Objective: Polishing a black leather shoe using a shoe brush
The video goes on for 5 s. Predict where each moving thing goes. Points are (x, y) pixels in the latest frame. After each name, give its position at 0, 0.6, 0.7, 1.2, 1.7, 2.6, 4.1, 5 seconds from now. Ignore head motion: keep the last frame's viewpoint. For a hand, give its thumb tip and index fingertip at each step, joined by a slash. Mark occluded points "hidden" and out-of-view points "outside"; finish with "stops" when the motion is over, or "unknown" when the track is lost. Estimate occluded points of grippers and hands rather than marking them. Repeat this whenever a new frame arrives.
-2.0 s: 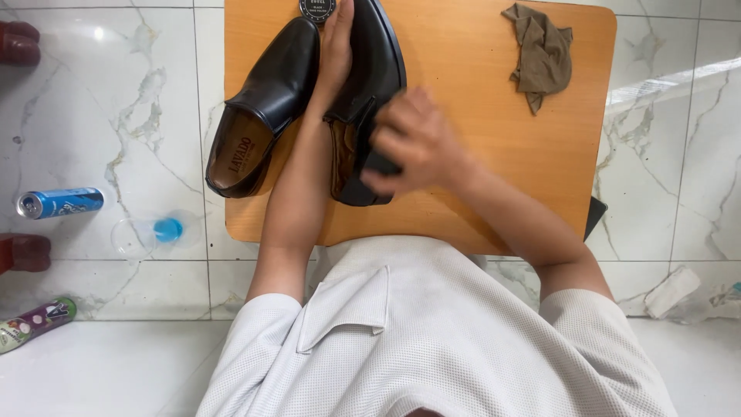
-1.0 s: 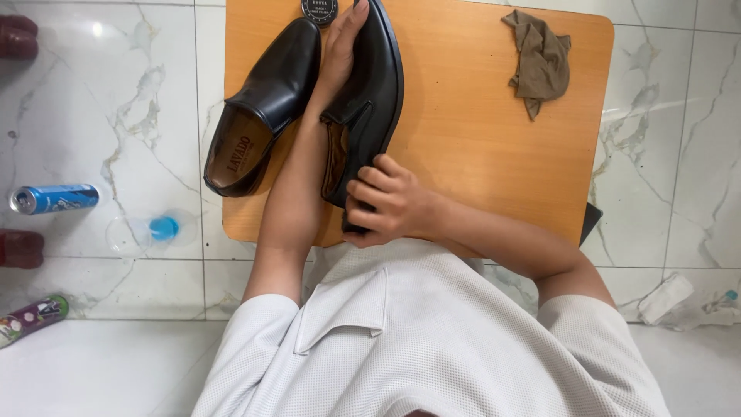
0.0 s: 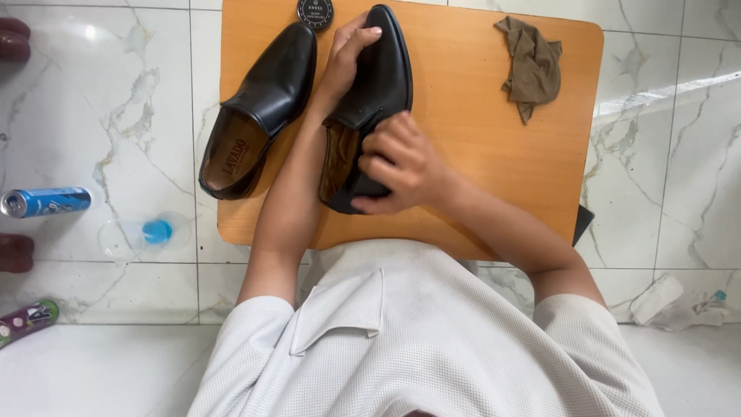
black leather slip-on shoe: (370, 107) (408, 125) (410, 125) (389, 121) (379, 111) (387, 115) (374, 102) (377, 109)
black oval shoe brush: (370, 181) (450, 70) (447, 78) (423, 82) (412, 74) (435, 44) (408, 67) (411, 74)
left hand: (374, 32)/(391, 23) (413, 57)/(435, 29) (420, 58)/(436, 31) (395, 46)/(424, 22) (366, 33)/(403, 10) (392, 48)/(418, 24) (363, 28)/(407, 18) (381, 39)/(410, 22)
right hand: (348, 191)/(364, 163) (472, 43)/(451, 52) (468, 63)/(449, 56) (436, 78)/(440, 78) (412, 101)/(430, 80) (430, 58)/(448, 28) (406, 93)/(416, 64) (399, 97)/(418, 44)

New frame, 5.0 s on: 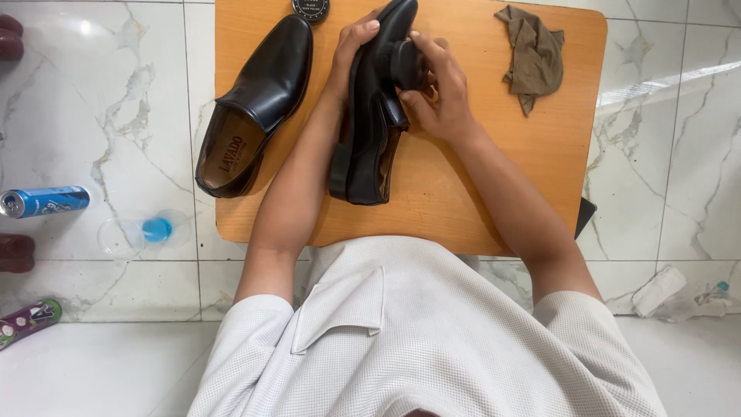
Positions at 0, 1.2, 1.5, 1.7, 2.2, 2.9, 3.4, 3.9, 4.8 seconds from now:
black leather slip-on shoe: (372, 102) (387, 100) (392, 104) (394, 104) (401, 105) (386, 113) (387, 115) (394, 114) (396, 114)
black oval shoe brush: (406, 65) (420, 88) (431, 96) (430, 77) (444, 47) (430, 58) (431, 58) (441, 44) (434, 72)
left hand: (376, 28)/(406, 10) (377, 30)/outside (392, 31)/(400, 1) (394, 33)/(404, 4) (416, 36)/(417, 13) (404, 44)/(418, 16) (409, 47)/(419, 19) (419, 44)/(421, 18) (420, 42)/(420, 14)
right hand: (394, 89)/(414, 33) (422, 76)/(421, 51) (435, 85)/(419, 61) (440, 67)/(427, 43) (461, 39)/(455, 6) (443, 52)/(443, 26) (447, 47)/(438, 41) (464, 29)/(443, 53) (450, 55)/(441, 77)

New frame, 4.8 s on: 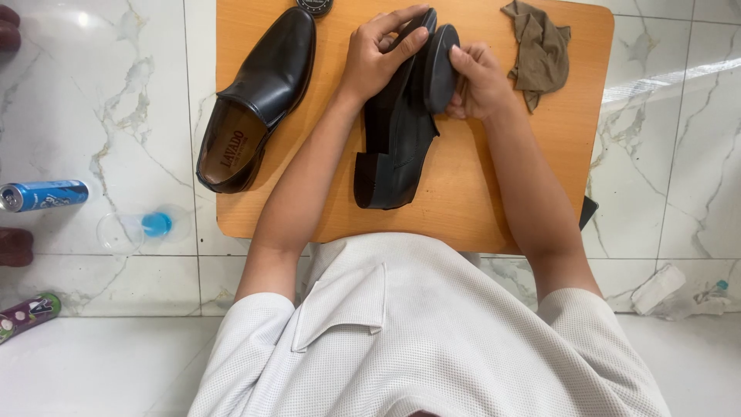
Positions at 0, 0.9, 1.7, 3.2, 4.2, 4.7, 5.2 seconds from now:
right hand: (456, 52)/(446, 73) (461, 48)/(449, 72) (458, 49)/(435, 26) (450, 70)/(435, 23) (454, 78)/(438, 21) (448, 74)/(438, 25) (440, 60)/(441, 15)

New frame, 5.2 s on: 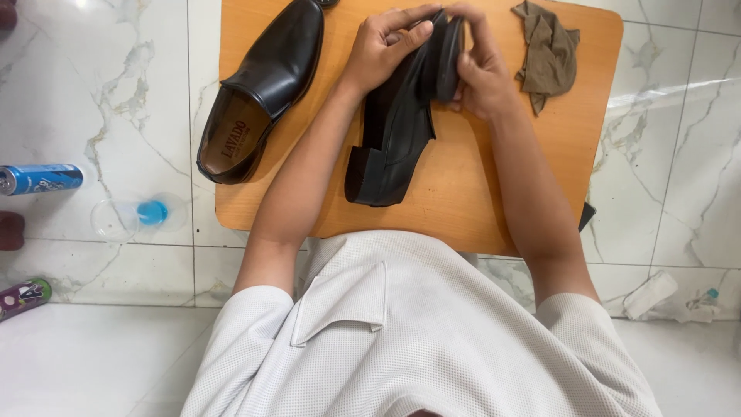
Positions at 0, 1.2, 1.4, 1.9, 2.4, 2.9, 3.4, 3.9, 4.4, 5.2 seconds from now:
black leather slip-on shoe: (397, 110) (411, 101) (409, 98) (410, 98) (408, 82) (404, 81) (403, 84) (402, 87) (402, 95) (396, 100)
black oval shoe brush: (446, 60) (453, 63) (452, 71) (458, 58) (449, 65) (447, 95) (443, 92) (445, 97) (446, 68) (446, 55)
left hand: (429, 32)/(436, 9) (434, 21)/(431, 4) (424, 18)/outside (430, 37)/(424, 6) (410, 10)/(397, 23) (411, 11)/(394, 27) (415, 12)/(397, 28) (414, 16)/(398, 27) (423, 45)/(423, 12) (415, 52)/(421, 20)
right hand: (451, 57)/(455, 11) (465, 62)/(451, 11) (465, 73)/(446, 31) (471, 56)/(471, 79) (458, 62)/(456, 76) (456, 95)/(459, 106) (454, 90)/(453, 103) (454, 101)/(468, 109) (460, 65)/(443, 61) (458, 56)/(451, 13)

